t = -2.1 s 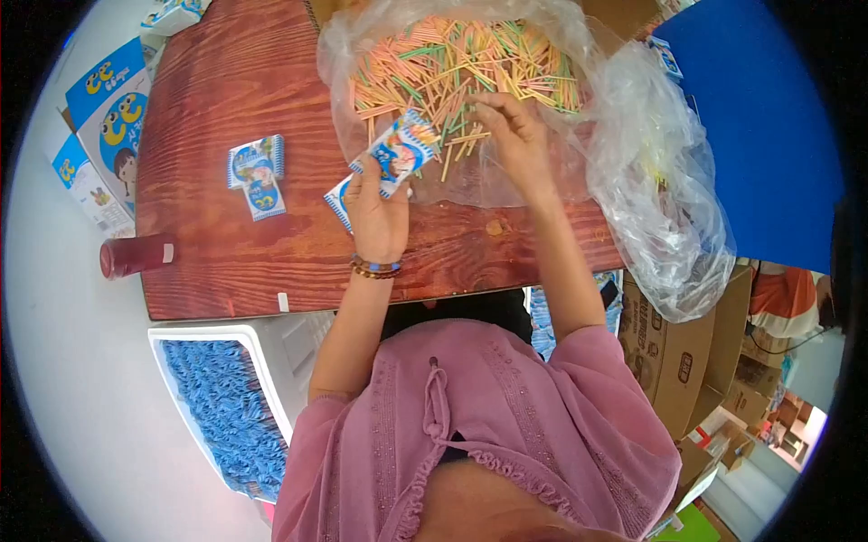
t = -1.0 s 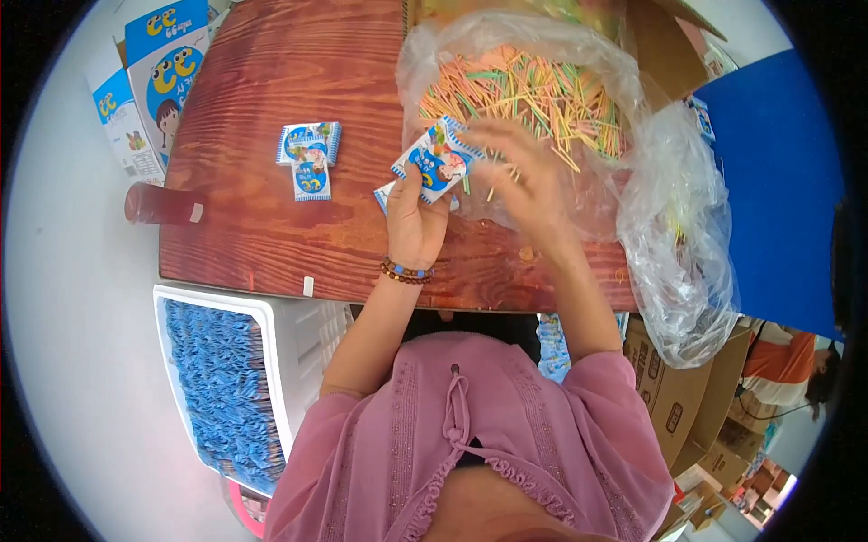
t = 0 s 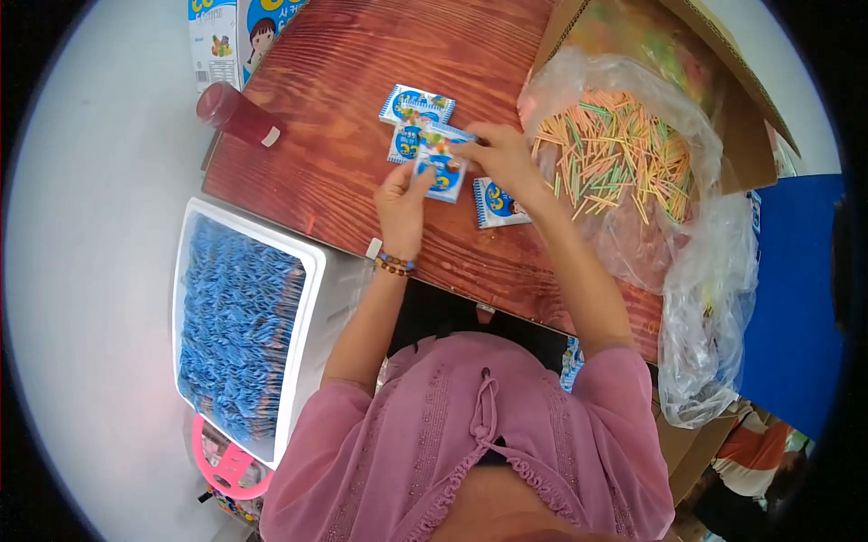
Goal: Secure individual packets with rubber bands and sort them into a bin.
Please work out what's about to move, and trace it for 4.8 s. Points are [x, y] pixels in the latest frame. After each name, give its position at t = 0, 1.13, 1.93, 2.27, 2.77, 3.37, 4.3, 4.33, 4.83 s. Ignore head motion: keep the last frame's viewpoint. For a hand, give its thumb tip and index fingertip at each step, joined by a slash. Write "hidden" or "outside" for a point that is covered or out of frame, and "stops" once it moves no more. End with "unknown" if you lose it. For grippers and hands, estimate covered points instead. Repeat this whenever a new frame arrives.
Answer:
blue and white candy packet: [441, 163] [409, 147] stops
blue and white candy packet: [502, 201] [511, 189] [514, 174] [521, 200] [579, 224] [584, 264] [613, 282] [612, 279] [596, 265]
left hand: [431, 172]/[430, 159] [499, 193]/[485, 171] [491, 167]/[485, 161] [497, 180]/[501, 181] [550, 189]/[552, 200] [565, 236]/[565, 235] [601, 247]/[600, 247] [600, 246]/[600, 247] [575, 223]/[566, 233]
right hand: [453, 147]/[454, 149] [519, 205]/[545, 180] [532, 192]/[548, 174] [540, 202]/[537, 206] [589, 229]/[581, 227] [590, 258]/[584, 254] [620, 282]/[623, 276] [619, 279]/[622, 274] [612, 268]/[610, 267]

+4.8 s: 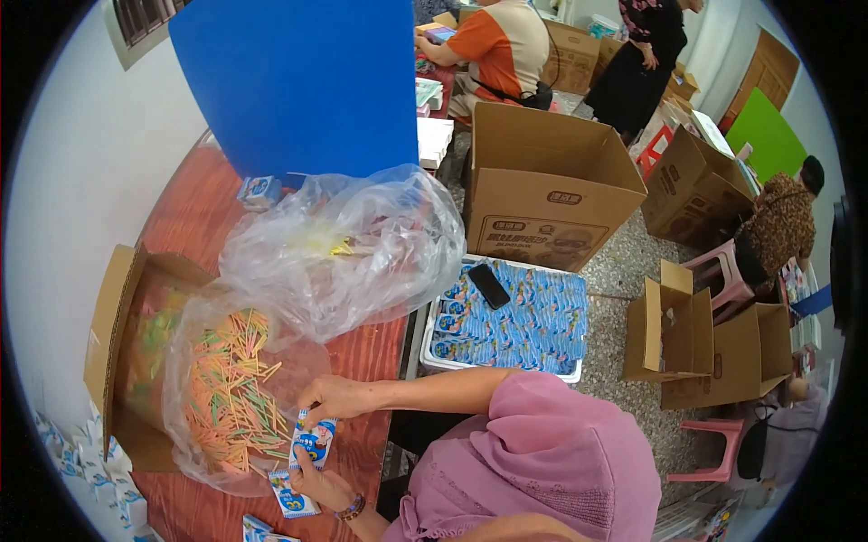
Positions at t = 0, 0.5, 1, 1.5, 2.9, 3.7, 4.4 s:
blue and white candy packet: [312, 442] [305, 450] [297, 473] [291, 471] [330, 463] stops
left hand: [293, 450]/[304, 453] [300, 469]/[299, 465] [285, 489]/[282, 483] [284, 482]/[287, 475] [318, 475]/[321, 467] stops
right hand: [310, 427]/[315, 419] [300, 437]/[299, 437] [284, 448]/[283, 448] [303, 469]/[287, 474] [246, 363]/[253, 351] [251, 360]/[254, 360] [259, 357]/[257, 356]

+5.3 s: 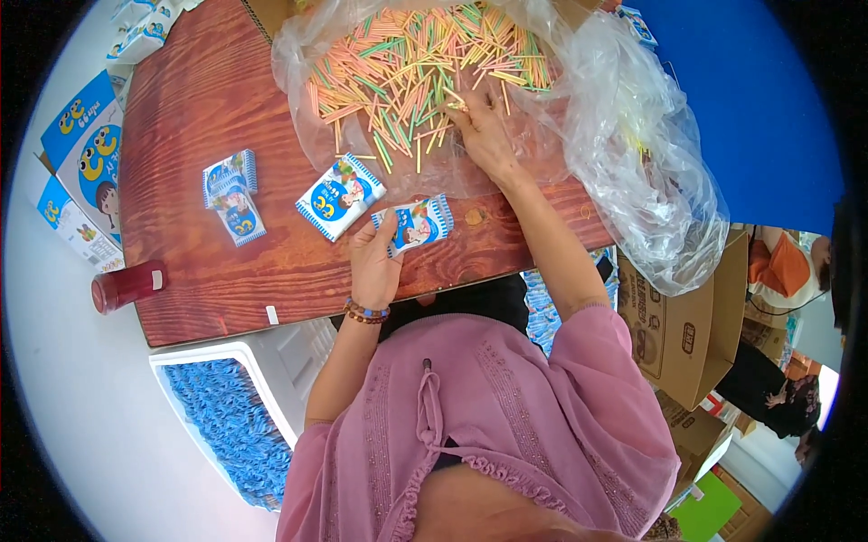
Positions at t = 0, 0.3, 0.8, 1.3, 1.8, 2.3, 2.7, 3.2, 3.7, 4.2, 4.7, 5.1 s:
blue and white candy packet: [415, 225] [407, 182] [396, 157] [398, 156] [358, 135] [354, 155] [357, 164] [329, 179] [226, 234] [238, 217] [239, 228] [239, 228]
bunch of colorful candy sticks: [457, 102] [484, 96] [448, 124] [420, 128] hidden hidden hidden hidden hidden hidden hidden hidden
left hand: [385, 217]/[398, 212] [376, 185]/[391, 185] [367, 159]/[380, 157] [365, 159]/[376, 148] [340, 153]/[352, 130] [352, 164]/[346, 148] [357, 171]/[348, 153] [338, 181]/[328, 164] [223, 236]/[227, 227] [234, 217]/[226, 225] [229, 224]/[211, 230] [335, 203]/[305, 197]
right hand: [457, 107]/[451, 97] [488, 82]/[469, 73] [466, 114]/[448, 96] [445, 111]/[413, 112] [415, 127]/[397, 114] [431, 110]/[420, 106] [384, 123]/[378, 117] [349, 144]/[348, 138] [429, 116]/[428, 120] [458, 117]/[460, 122] [388, 154]/[389, 142] [361, 178]/[369, 155]

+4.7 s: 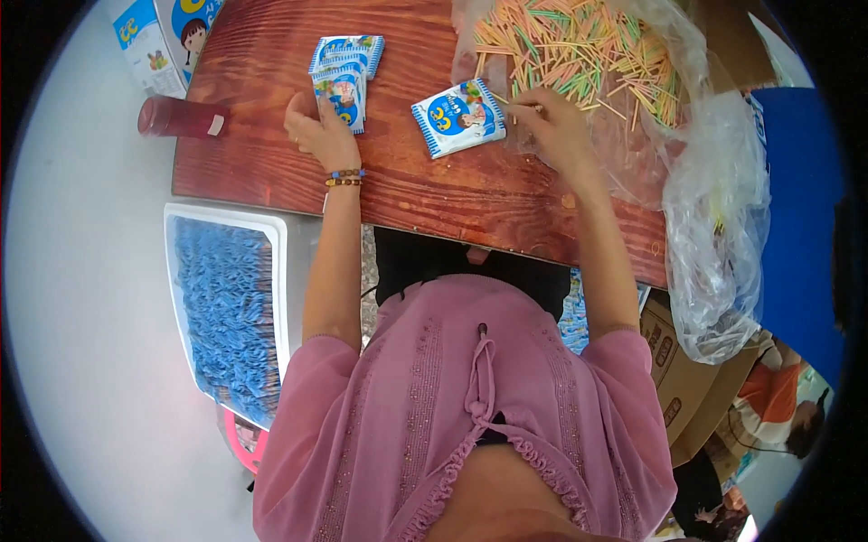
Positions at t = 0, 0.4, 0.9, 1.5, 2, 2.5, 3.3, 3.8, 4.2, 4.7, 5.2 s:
blue and white candy packet: [458, 115] [457, 111] [461, 103] [462, 107] [480, 126] [488, 132] [507, 145] [467, 146] [453, 143] [467, 148] [475, 148]
left hand: [327, 98]/[303, 96] [447, 126]/[421, 106] [436, 111]/[421, 109] [439, 106]/[443, 98] [456, 121]/[459, 112] [445, 117]/[455, 115] [461, 125]/[477, 122] [423, 132]/[443, 134] [416, 131]/[437, 134] [425, 137]/[444, 136] [434, 134]/[454, 133]
right hand: [523, 108]/[526, 98] [484, 116]/[499, 100] [491, 103]/[500, 92] [491, 111]/[482, 103] [503, 125]/[496, 118] [511, 123]/[504, 123] [506, 176]/[493, 154] [585, 121]/[570, 80] [574, 104]/[555, 78] [577, 86]/[568, 71] [574, 66]/[565, 60]

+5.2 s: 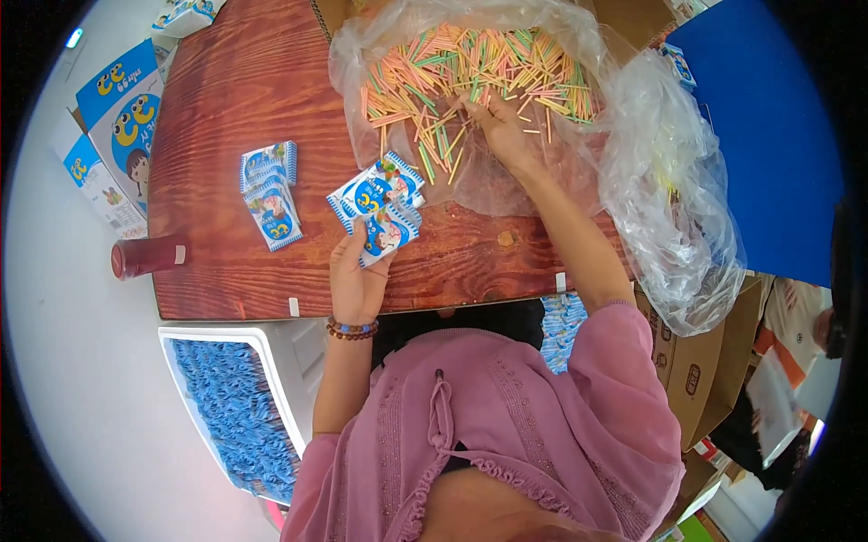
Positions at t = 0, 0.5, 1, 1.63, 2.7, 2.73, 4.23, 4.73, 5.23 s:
blue and white candy packet: [387, 232] [390, 232] [390, 219] [413, 170] [403, 177] [404, 177] [372, 177] [331, 190] [273, 226]
bunch of colorful candy sticks: [477, 99] [465, 104] [476, 109] [460, 133] [435, 158] [436, 157] hidden hidden hidden
left hand: [355, 224]/[373, 216] [359, 225]/[376, 215] [359, 213]/[374, 205] [378, 172]/[395, 164] [368, 180]/[383, 170] [368, 180]/[383, 170] [342, 187]/[362, 165] [342, 201]/[338, 184] [285, 245]/[260, 238]
right hand: [467, 102]/[458, 99] [457, 108]/[458, 106] [469, 109]/[466, 107] [480, 119]/[460, 105] [510, 109]/[512, 104] [506, 106]/[508, 102] [408, 159]/[388, 139] [348, 185]/[340, 172] [284, 210]/[291, 209]

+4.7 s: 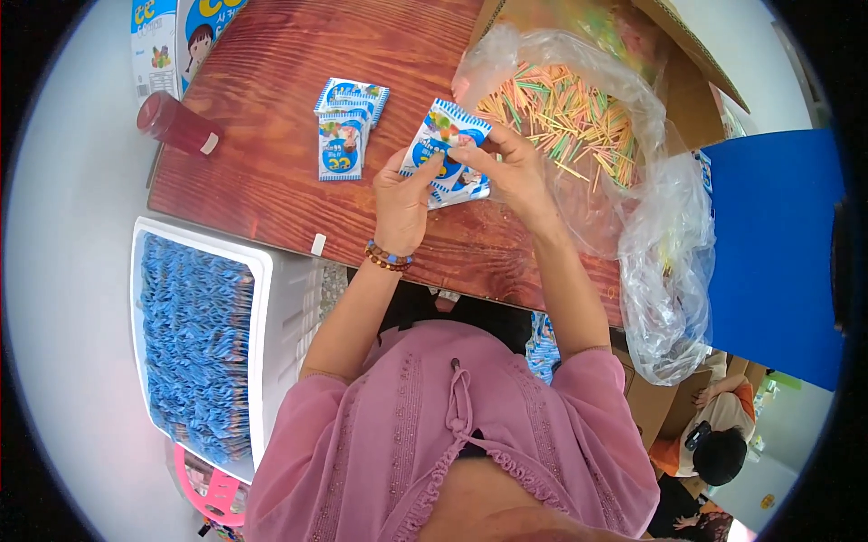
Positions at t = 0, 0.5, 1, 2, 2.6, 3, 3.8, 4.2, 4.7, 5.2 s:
blue and white candy packet: [445, 144] [341, 155] [334, 159] stops
blue and white candy packet: hidden [442, 168] [442, 168] [486, 152] [511, 166] [512, 174] [514, 183] [533, 186] [511, 209] [502, 209]
left hand: [438, 160]/[437, 145] [341, 179]/[315, 161] [344, 179]/[304, 152] [431, 173]/[416, 170] [457, 163]/[458, 159] [458, 173]/[460, 163] [446, 165]/[454, 163] [458, 170]/[467, 170] [445, 193]/[457, 194] [439, 194]/[455, 196]
right hand: [461, 147]/[454, 134] [357, 145]/[360, 148] [461, 148]/[462, 138] [496, 149]/[498, 137] [501, 168]/[496, 155] [495, 179]/[491, 176] [519, 202]/[514, 184] [491, 213]/[484, 189] [566, 158]/[549, 132] [561, 158]/[552, 145]

